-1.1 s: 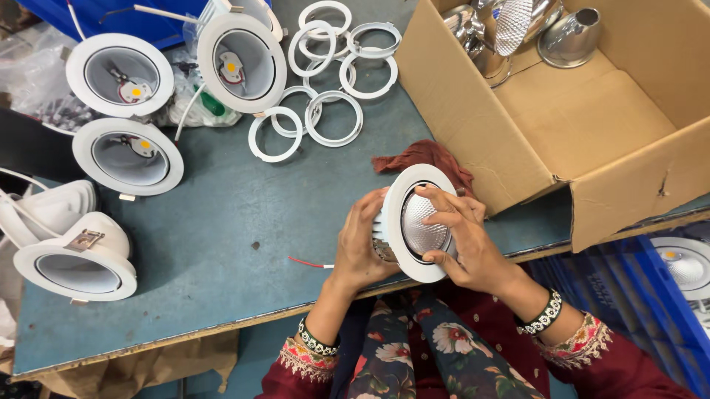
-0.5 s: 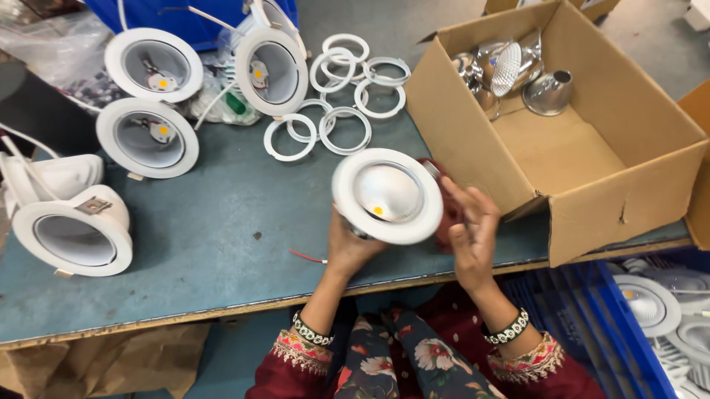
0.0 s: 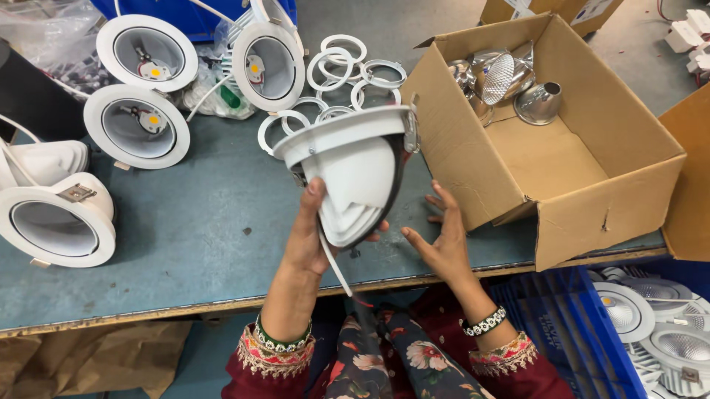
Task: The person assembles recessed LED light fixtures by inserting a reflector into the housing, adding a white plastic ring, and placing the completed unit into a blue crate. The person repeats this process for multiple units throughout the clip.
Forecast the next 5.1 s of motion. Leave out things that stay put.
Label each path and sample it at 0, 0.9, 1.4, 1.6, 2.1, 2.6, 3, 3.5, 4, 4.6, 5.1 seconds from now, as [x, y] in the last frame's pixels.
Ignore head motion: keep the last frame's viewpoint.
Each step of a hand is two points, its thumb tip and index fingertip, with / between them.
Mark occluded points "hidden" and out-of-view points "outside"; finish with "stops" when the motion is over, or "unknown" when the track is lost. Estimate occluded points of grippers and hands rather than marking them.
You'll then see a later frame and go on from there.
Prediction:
white LED fixture with reflector: [346, 172] [343, 209] [360, 211] [351, 207] [351, 211] [323, 196] [328, 195] [345, 199] [370, 214] [304, 198] [340, 200]
reddish-brown cloth: [457, 178] [532, 177] [404, 190] [404, 206] stops
white plastic ring: [375, 95] [375, 95] [375, 95] [375, 95] [375, 95] [375, 95] [375, 95] [382, 110] [378, 109] [381, 166] [427, 109]
left hand: [309, 183]/[368, 176] [358, 242]/[335, 210] [355, 238]/[338, 213] [354, 235]/[342, 220] [357, 240]/[342, 217] [353, 231]/[337, 216] [362, 226]/[344, 208] [360, 231]/[332, 204] [370, 244]/[329, 195] [343, 227]/[314, 208] [356, 230]/[345, 218]
right hand: [404, 232]/[436, 186] [565, 176]/[561, 149] [420, 228]/[422, 203] [413, 232]/[414, 217] [420, 230]/[423, 227] [428, 159]/[429, 148] [405, 108]/[401, 103] [412, 138]/[391, 122] [402, 133]/[397, 126] [389, 192]/[382, 146] [429, 123]/[416, 94]

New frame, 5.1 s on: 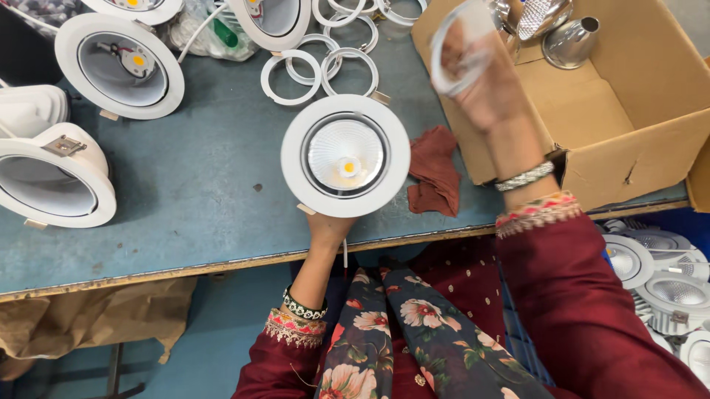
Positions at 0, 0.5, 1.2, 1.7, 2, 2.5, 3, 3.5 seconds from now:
white LED fixture with reflector: [345, 155] [359, 159] [367, 159] [372, 159] [374, 156] [371, 162] [369, 159] [386, 190]
white plastic ring: [460, 49] [359, 147] [336, 155] [334, 161] [353, 159] [365, 161] [364, 156] [390, 187]
left hand: [362, 189]/[350, 175] [371, 199]/[357, 180] [375, 199]/[358, 174] [385, 202]/[338, 150] [384, 202]/[332, 147] [383, 202]/[340, 154] [379, 200]/[324, 151] [366, 191]/[343, 166]
right hand: [459, 67]/[441, 29] [386, 198]/[340, 98] [389, 198]/[322, 77] [398, 198]/[327, 83] [402, 196]/[334, 97] [386, 209]/[326, 80] [358, 175]/[332, 94] [452, 169]/[422, 145]

